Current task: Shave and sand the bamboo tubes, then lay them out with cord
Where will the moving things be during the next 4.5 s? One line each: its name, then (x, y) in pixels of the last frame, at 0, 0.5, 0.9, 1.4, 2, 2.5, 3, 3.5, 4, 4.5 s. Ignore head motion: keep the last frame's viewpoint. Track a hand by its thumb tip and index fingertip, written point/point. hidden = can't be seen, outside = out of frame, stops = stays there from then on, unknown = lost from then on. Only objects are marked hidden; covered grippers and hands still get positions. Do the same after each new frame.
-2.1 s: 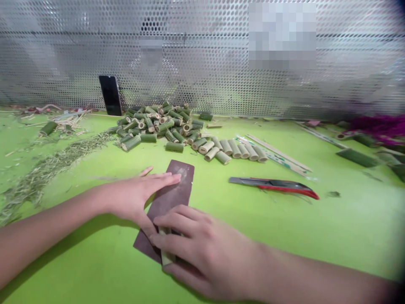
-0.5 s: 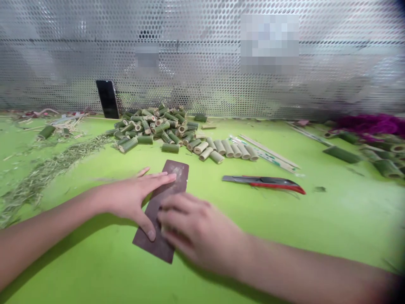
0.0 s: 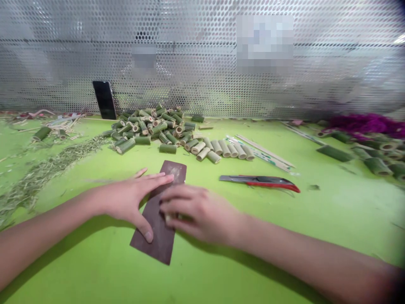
pale shaved bamboo tube: (170, 211) (165, 231) (161, 240) (166, 212) (163, 233) (158, 239) (164, 223) (165, 211) (161, 212) (156, 242)
right hand: (161, 233)/(158, 227) (163, 228)/(158, 222) (163, 244)/(156, 237) (161, 232)/(159, 229) (162, 239)/(162, 237) (159, 236)/(154, 227) (164, 232)/(162, 230) (161, 231)/(156, 224) (162, 229)/(154, 217) (161, 249)/(154, 236)

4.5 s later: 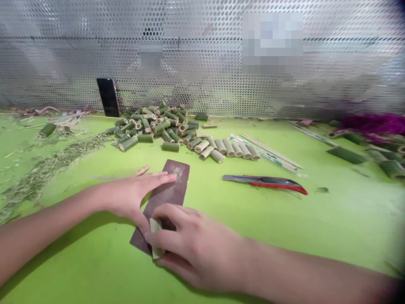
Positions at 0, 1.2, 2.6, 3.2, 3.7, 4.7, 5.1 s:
pale shaved bamboo tube: (156, 238) (158, 228) (158, 225) (162, 205) (158, 233) (165, 205) (166, 214)
right hand: (160, 245)/(154, 232) (159, 243)/(156, 231) (161, 233)/(157, 227) (163, 223)/(171, 216) (161, 239)/(149, 227) (161, 232)/(158, 223) (166, 224)/(162, 220)

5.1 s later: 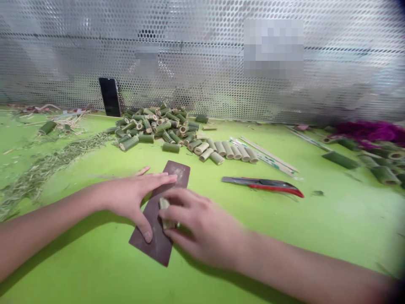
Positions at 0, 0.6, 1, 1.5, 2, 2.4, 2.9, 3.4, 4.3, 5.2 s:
pale shaved bamboo tube: (166, 214) (170, 208) (173, 204) (163, 225) (163, 228) (163, 230) (167, 220) (161, 220) (159, 235) (159, 243)
right hand: (165, 224)/(162, 220) (167, 222)/(167, 216) (166, 218)/(159, 208) (163, 237)/(157, 231) (163, 230)/(159, 224) (162, 238)/(159, 232) (163, 228)/(160, 223) (161, 235)/(159, 226) (162, 237)/(154, 229) (161, 246)/(155, 240)

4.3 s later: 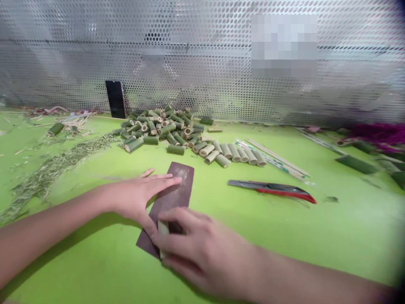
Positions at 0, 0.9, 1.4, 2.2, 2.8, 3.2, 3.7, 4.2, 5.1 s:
pale shaved bamboo tube: (164, 239) (164, 246) (172, 214) (171, 234) (170, 232) (176, 199) (164, 243) (176, 206) (179, 199)
right hand: (167, 241)/(159, 232) (166, 250)/(160, 244) (170, 219)/(166, 216) (168, 265)/(161, 245) (170, 244)/(162, 236) (170, 221)/(166, 215) (168, 241)/(159, 236) (172, 222)/(166, 219) (173, 218)/(171, 217)

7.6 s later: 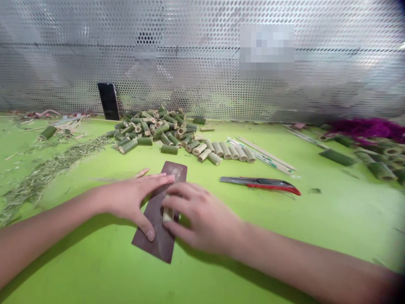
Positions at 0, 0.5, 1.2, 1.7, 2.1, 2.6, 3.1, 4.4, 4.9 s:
pale shaved bamboo tube: (168, 210) (167, 206) (169, 206) (173, 198) (166, 214) (160, 235) (171, 205) (169, 211) (176, 197)
left hand: (154, 241)/(170, 175) (154, 239)/(170, 175) (153, 238)/(169, 175) (154, 242)/(170, 175) (155, 250)/(174, 181) (155, 248)/(174, 180) (153, 250)/(174, 181) (155, 246)/(174, 178) (156, 247)/(173, 179)
right hand: (164, 222)/(160, 213) (163, 224)/(160, 212) (164, 222)/(158, 212) (170, 192)/(169, 187) (160, 221)/(162, 217) (160, 228)/(165, 226) (165, 213)/(165, 211) (165, 213)/(166, 211) (170, 208)/(170, 205)

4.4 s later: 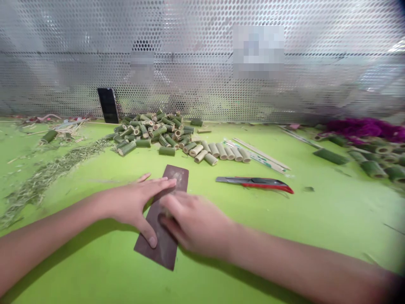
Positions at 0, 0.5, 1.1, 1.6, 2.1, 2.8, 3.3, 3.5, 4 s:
pale shaved bamboo tube: (166, 210) (173, 197) (174, 192) (167, 226) (168, 197) (162, 225) (176, 196) (166, 228) (171, 195)
right hand: (162, 213)/(163, 211) (168, 207)/(167, 205) (167, 205)/(169, 203) (160, 225)/(164, 219) (163, 203)/(164, 201) (157, 222)/(161, 217) (165, 209)/(169, 206) (158, 226)/(165, 222) (163, 207)/(166, 206)

